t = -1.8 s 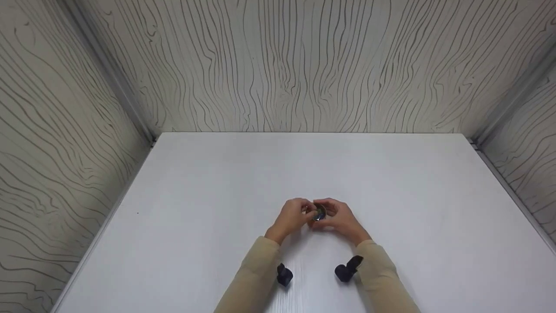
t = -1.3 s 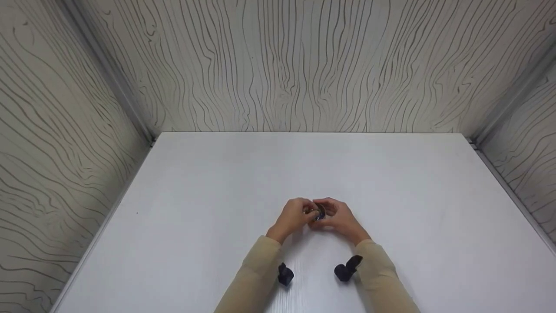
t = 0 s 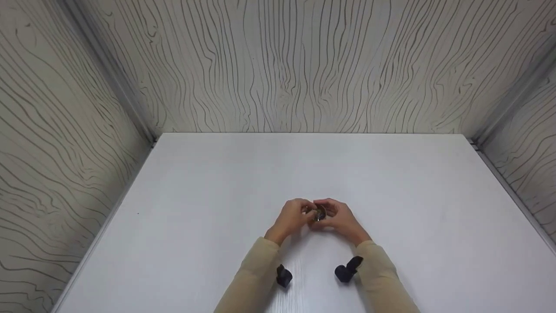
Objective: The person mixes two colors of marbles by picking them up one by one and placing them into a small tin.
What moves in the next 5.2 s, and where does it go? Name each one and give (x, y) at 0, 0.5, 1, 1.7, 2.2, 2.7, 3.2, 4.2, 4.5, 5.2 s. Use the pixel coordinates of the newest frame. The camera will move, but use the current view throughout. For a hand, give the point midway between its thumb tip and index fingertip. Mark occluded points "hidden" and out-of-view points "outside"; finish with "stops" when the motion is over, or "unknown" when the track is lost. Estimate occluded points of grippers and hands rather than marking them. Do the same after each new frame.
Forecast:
small dark glass marble: hidden hidden (307, 210) (301, 207) (298, 208) (293, 211) (288, 217) stops
left hand: (322, 218) (319, 219) (315, 218) (308, 215) (305, 215) (301, 216) (297, 218) (297, 224) stops

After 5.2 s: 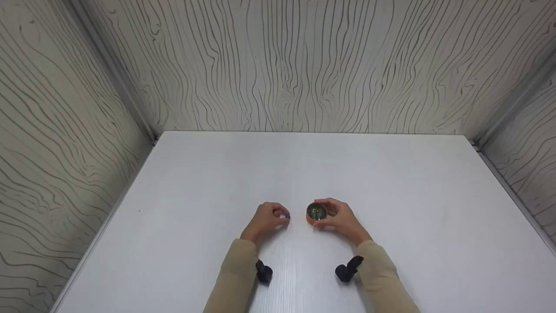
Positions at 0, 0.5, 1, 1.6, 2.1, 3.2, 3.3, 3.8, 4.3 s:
small dark glass marble: (288, 217) (288, 216) (288, 215) (288, 213) (290, 212) (301, 203) (302, 203) (306, 202) (310, 202)
left hand: (295, 226) (295, 225) (296, 223) (297, 220) (297, 220) (309, 211) (310, 210) (314, 209) (318, 210)

